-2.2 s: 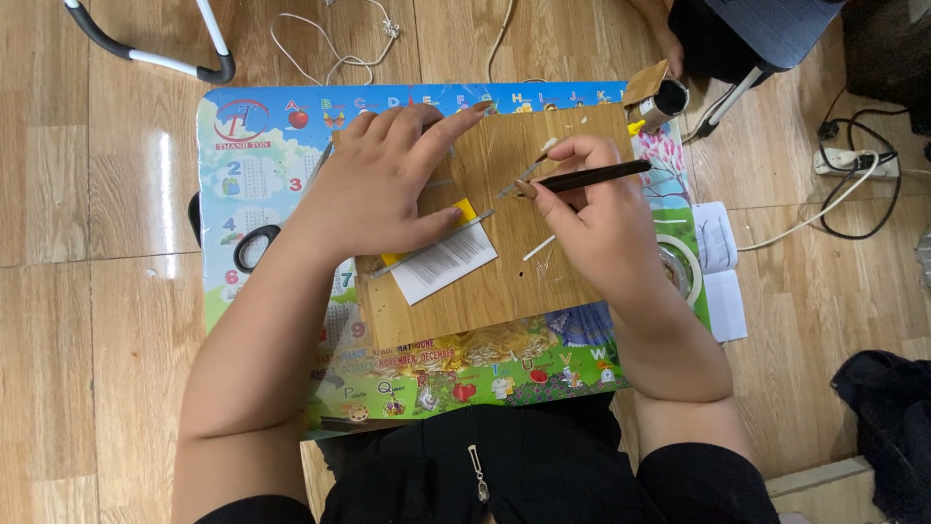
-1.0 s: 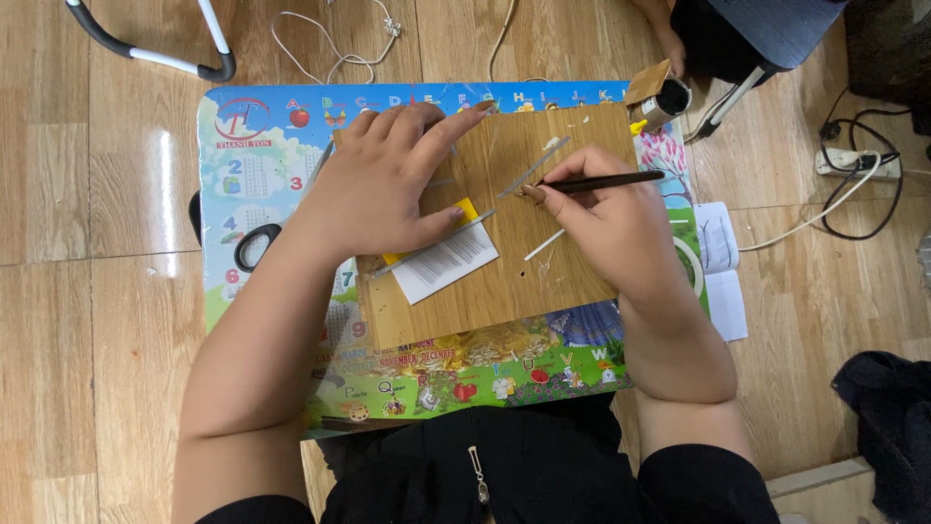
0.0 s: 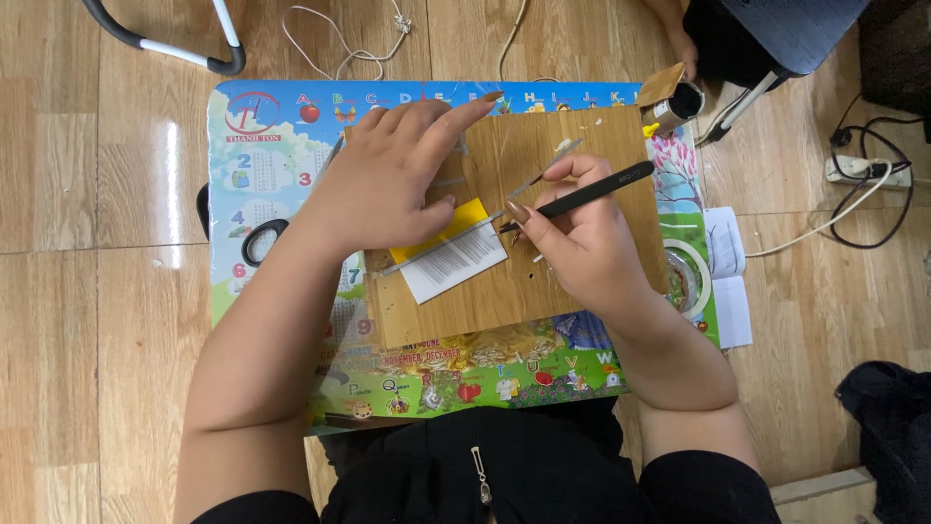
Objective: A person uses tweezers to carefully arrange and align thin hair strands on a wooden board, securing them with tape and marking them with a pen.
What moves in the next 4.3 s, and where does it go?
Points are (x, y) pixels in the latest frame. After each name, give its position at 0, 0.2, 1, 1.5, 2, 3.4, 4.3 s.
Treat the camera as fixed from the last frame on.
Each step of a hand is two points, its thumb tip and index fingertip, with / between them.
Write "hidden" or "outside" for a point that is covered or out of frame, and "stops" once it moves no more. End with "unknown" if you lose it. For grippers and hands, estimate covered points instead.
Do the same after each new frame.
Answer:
black tweezers: (579, 196) (576, 198) (573, 199) (571, 198) (576, 198) (573, 215) (561, 223)
left hand: (440, 201)/(489, 101) (440, 202)/(488, 102) (444, 201)/(489, 102) (477, 221)/(493, 108) (476, 211)/(494, 106) (457, 197)/(488, 103) (450, 194)/(486, 100)
right hand: (521, 211)/(548, 181) (520, 212)/(545, 184) (517, 212)/(544, 185) (516, 214)/(543, 187) (518, 210)/(547, 184) (508, 218)/(520, 202) (499, 227)/(499, 215)

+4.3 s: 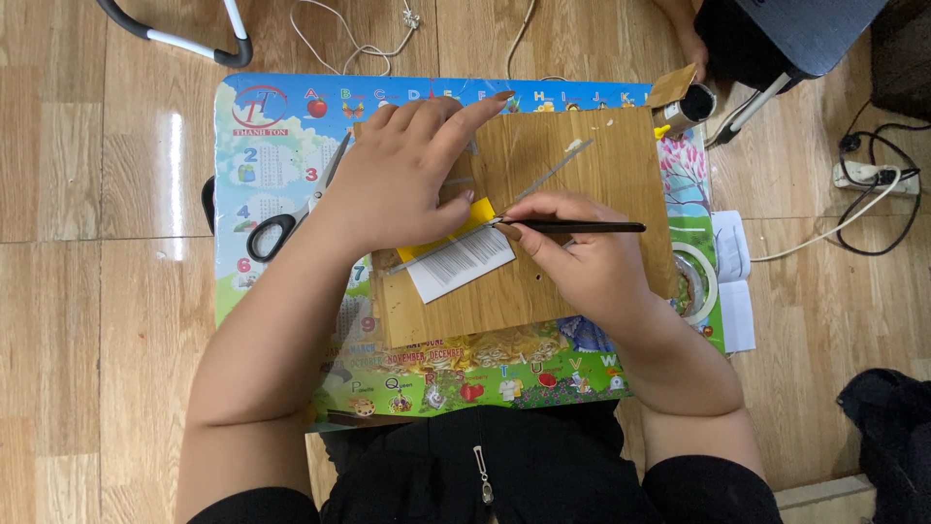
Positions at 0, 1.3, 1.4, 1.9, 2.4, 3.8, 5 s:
black tweezers: (572, 226) (571, 226) (570, 226) (571, 227) (638, 215) (643, 205) (572, 240)
right hand: (509, 229)/(509, 216) (513, 227)/(509, 217) (510, 227)/(509, 217) (508, 228)/(507, 217) (563, 208)/(581, 190) (568, 209)/(610, 189) (525, 236)/(536, 221)

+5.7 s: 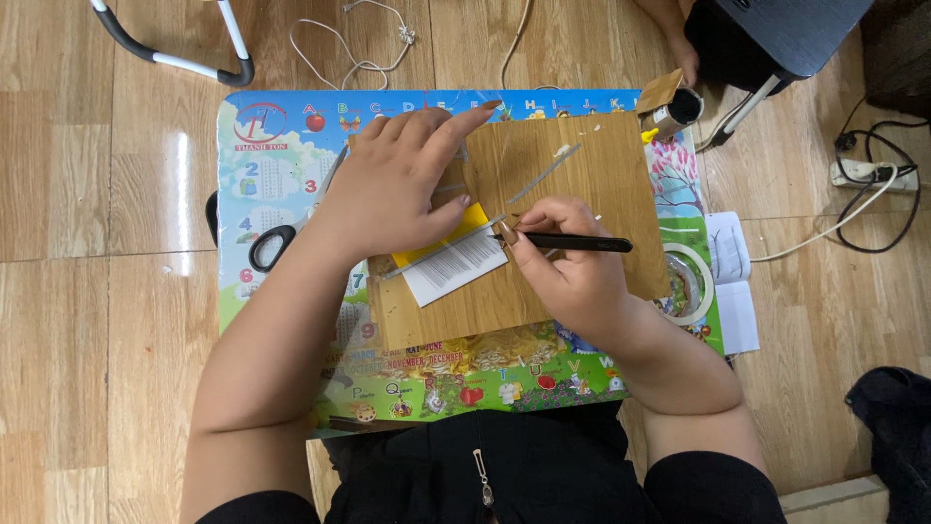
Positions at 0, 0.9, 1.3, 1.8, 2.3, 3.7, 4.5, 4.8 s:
black tweezers: (563, 240) (563, 241) (590, 238) (856, 240) (681, 237) (669, 244) stops
left hand: (460, 201)/(488, 108) (487, 224)/(500, 121) (491, 224)/(497, 122) (458, 158)/(477, 88) (439, 154)/(462, 78) stops
right hand: (517, 239)/(527, 223) (517, 238)/(525, 224) (536, 231)/(558, 213) (739, 206)/(804, 195) (631, 224)/(654, 214) (623, 233)/(632, 224) (622, 235)/(634, 227) (616, 238)/(628, 230)

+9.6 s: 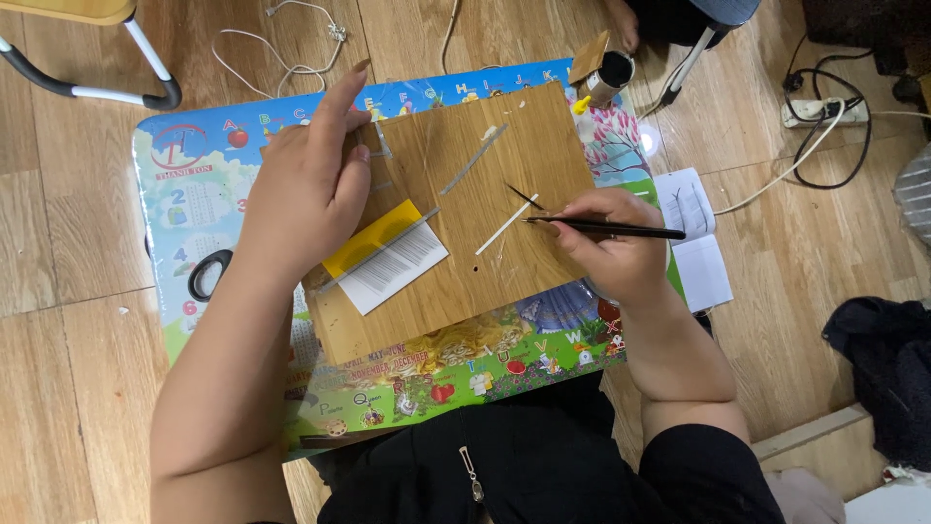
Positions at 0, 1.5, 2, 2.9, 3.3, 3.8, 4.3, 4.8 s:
black tweezers: (604, 227) (567, 265) (537, 206) (615, 206) (610, 202) (604, 203) (601, 203) (602, 193)
right hand: (552, 222)/(567, 210) (513, 260)/(524, 251) (488, 204)/(495, 189) (559, 196)/(580, 174) (557, 201)/(563, 178) (553, 197)/(560, 177) (547, 209)/(554, 180) (545, 201)/(559, 171)

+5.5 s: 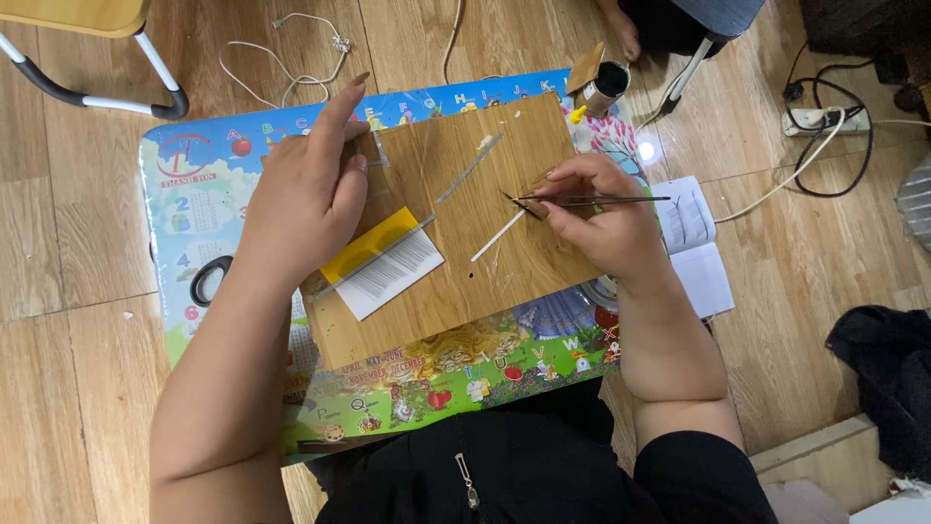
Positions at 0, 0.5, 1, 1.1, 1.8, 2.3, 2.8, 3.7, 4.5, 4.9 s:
black tweezers: (594, 199) (596, 177) (607, 162) (611, 163) (611, 171) (575, 177) (521, 165) (527, 184) (596, 216) (597, 216)
right hand: (541, 207)/(551, 179) (550, 178)/(560, 151) (554, 162)/(576, 140) (554, 164)/(578, 140) (558, 166)/(580, 143) (510, 174)/(530, 152) (469, 180)/(477, 151) (477, 194)/(482, 173) (547, 212)/(558, 192) (549, 213)/(559, 193)

